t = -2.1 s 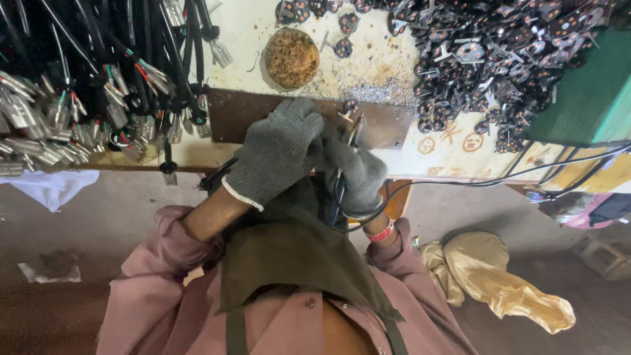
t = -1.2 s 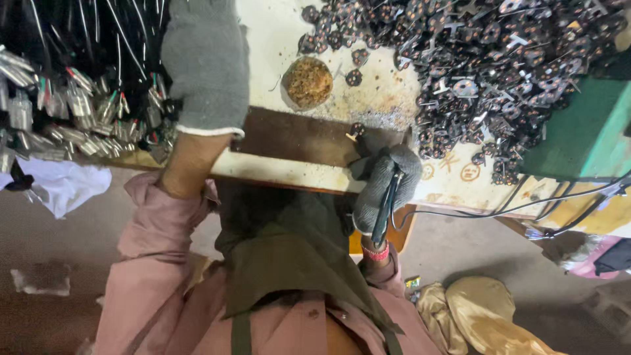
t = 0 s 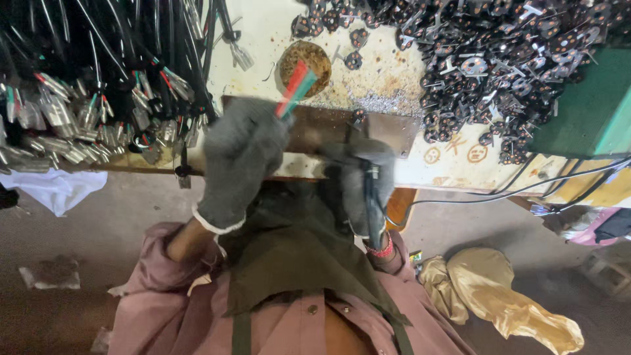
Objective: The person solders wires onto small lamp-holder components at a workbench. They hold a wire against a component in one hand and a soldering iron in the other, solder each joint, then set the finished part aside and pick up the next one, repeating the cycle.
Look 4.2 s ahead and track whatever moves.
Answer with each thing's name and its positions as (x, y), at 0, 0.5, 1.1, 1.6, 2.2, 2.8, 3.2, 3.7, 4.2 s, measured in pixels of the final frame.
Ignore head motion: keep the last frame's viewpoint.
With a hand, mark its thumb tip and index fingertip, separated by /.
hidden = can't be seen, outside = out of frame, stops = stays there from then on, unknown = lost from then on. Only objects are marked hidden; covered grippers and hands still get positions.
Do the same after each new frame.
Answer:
soldering iron: (372, 187) (339, 199) (375, 187) (379, 172) (375, 176) (393, 163) (380, 160) (363, 188) (359, 187)
black cable with coloured wires: (276, 118) (221, 98) (301, 173) (296, 168) (293, 174) (262, 120) (267, 136) (297, 148) (298, 151)
round black lamp-holder component: (359, 116) (359, 116) (359, 116) (359, 116) (359, 116) (359, 116) (347, 126) (322, 130) (322, 130)
left hand: (267, 130)/(270, 126) (223, 121)/(252, 111) (308, 185)/(311, 168) (310, 168)/(311, 157) (309, 174)/(310, 159) (282, 105)/(278, 106) (289, 130)/(281, 122) (311, 142)/(309, 133) (311, 144)/(309, 134)
right hand: (359, 147)/(367, 132) (352, 184)/(333, 178) (339, 161)/(333, 149) (334, 162)/(339, 149) (332, 172)/(359, 148) (357, 136)/(391, 131) (350, 139)/(368, 123) (351, 170)/(355, 157) (338, 175)/(346, 164)

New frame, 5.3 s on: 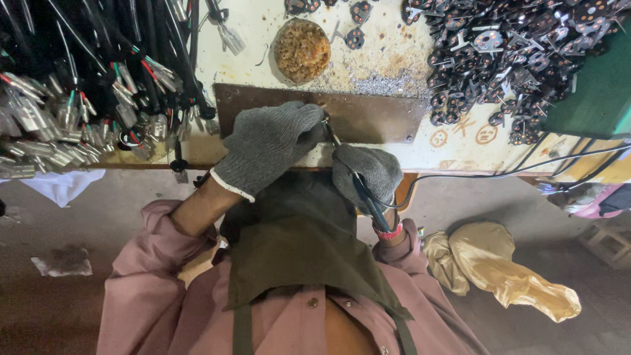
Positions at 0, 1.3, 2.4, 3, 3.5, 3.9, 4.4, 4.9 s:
soldering iron: (354, 176) (356, 172) (359, 168) (359, 174) (363, 162) (361, 163) (363, 163) (381, 160)
black cable with coloured wires: (301, 138) (302, 136) (222, 166) (304, 129) (301, 140) (306, 140) (303, 139) (299, 143)
round black lamp-holder component: (322, 116) (322, 116) hidden (322, 110) (329, 108) (323, 103) stops
left hand: (318, 130)/(315, 120) (319, 131)/(313, 122) (314, 125)/(305, 125) (316, 117)/(307, 114) (316, 139)/(310, 117) (312, 144)/(320, 125) (312, 145)/(309, 133) (313, 146)/(312, 133)
right hand: (335, 170)/(342, 155) (337, 161)/(346, 149) (343, 142)/(340, 132) (316, 160)/(324, 146) (332, 154)/(346, 135) (328, 153)/(342, 138) (327, 153)/(340, 141) (343, 157)/(371, 132)

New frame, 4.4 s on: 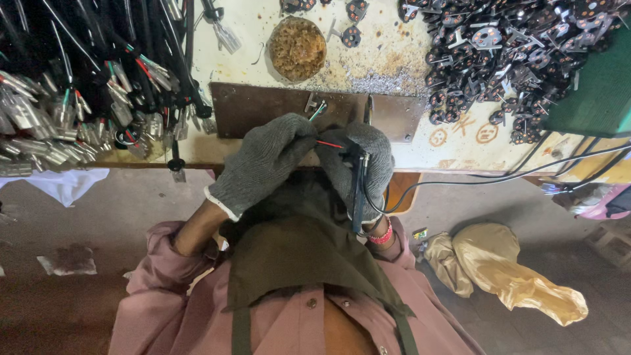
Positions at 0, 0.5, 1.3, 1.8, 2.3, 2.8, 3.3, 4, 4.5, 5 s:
soldering iron: (362, 163) (380, 160) (381, 161) (382, 161) (358, 159) (357, 157) (359, 153) (353, 179) stops
black cable with coloured wires: (301, 138) (297, 143) (300, 138) (258, 55) (299, 147) (303, 143) (305, 141) (309, 138) (228, 165) (228, 164)
round black lamp-holder component: (317, 106) (318, 105) (329, 114) (254, 3) (321, 125) (321, 122) stops
left hand: (310, 144)/(306, 132) (310, 145)/(309, 132) (318, 144)/(318, 139) (263, 41)/(259, 44) (304, 150)/(301, 141) (312, 142)/(310, 133) (318, 129)/(313, 123) (321, 131)/(310, 126) (323, 132)/(315, 128) (322, 133)/(315, 125)
right hand: (325, 153)/(338, 140) (342, 157)/(370, 131) (337, 151)/(375, 132) (349, 140)/(367, 132) (329, 145)/(341, 122) (326, 148)/(343, 126) (324, 135)/(336, 117) (337, 174)/(343, 161) (336, 166)/(342, 160) (340, 174)/(346, 159)

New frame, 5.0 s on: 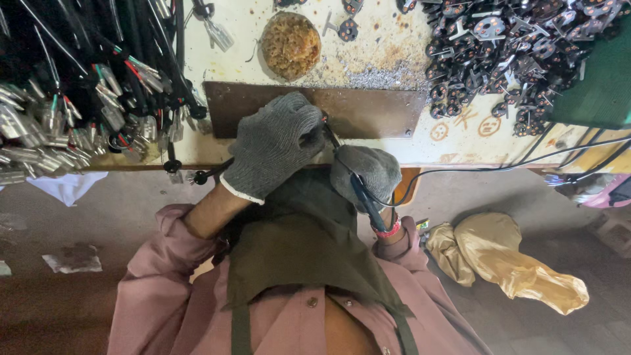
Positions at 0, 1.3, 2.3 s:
soldering iron: (353, 176) (354, 175) (377, 151)
black cable with coloured wires: (225, 165) (220, 167) (278, 131)
round black lamp-holder component: (322, 117) (323, 116) (298, 114)
left hand: (319, 131)/(313, 122) (320, 128)/(313, 123) (287, 117)/(288, 118)
right hand: (339, 171)/(346, 156) (337, 170)/(343, 157) (358, 125)/(370, 113)

